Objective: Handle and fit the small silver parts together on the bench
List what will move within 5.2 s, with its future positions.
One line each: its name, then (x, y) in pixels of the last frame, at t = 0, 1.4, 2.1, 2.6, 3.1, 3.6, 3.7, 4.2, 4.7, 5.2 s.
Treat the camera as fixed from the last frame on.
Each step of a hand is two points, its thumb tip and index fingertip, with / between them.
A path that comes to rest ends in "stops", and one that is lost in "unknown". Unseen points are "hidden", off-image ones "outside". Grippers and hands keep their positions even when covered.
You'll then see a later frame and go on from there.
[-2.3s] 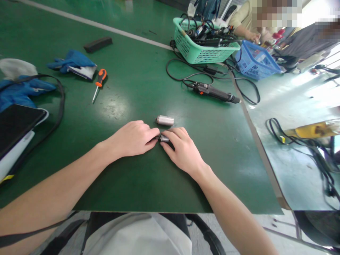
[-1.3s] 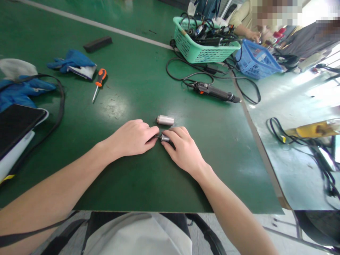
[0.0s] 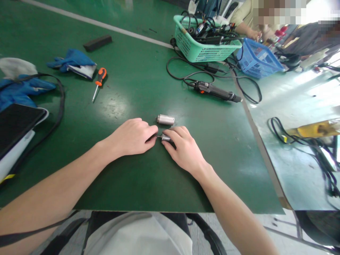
short silver motor with shaft: (166, 137) (165, 137) (223, 122) (228, 123) stops
long silver cylindrical motor: (166, 120) (166, 120) (166, 120) (166, 120) (163, 136) stops
right hand: (166, 141)/(161, 135) (165, 141)/(161, 133) (223, 123)/(217, 119) (194, 118)/(192, 108) (164, 140)/(159, 134) stops

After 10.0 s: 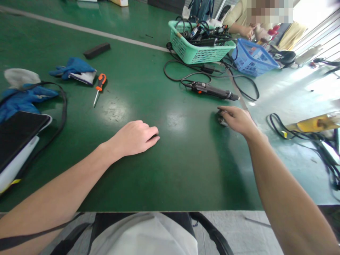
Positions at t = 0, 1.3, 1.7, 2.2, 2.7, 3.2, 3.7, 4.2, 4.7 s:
short silver motor with shaft: (224, 123) (163, 130) (165, 138) stops
long silver cylindrical motor: (223, 114) (164, 120) stops
left hand: (158, 137)/(153, 138) (149, 129)/(156, 119) (150, 129)/(156, 120) (154, 139)/(154, 134) (155, 140)/(152, 141) stops
right hand: (223, 113)/(218, 109) (164, 135)/(160, 128) (166, 144)/(163, 139) (166, 143)/(163, 140) (162, 144)/(160, 138) stops

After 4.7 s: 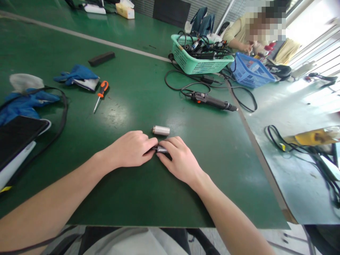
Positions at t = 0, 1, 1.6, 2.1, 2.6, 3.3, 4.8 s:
short silver motor with shaft: (162, 149) (163, 150) (163, 150) (164, 150) (164, 149) (164, 149) (215, 128)
right hand: (159, 154)/(157, 148) (160, 154)/(157, 148) (161, 153)/(159, 148) (161, 153)/(159, 148) (162, 153)/(158, 146) (162, 153)/(159, 146) (217, 131)/(210, 126)

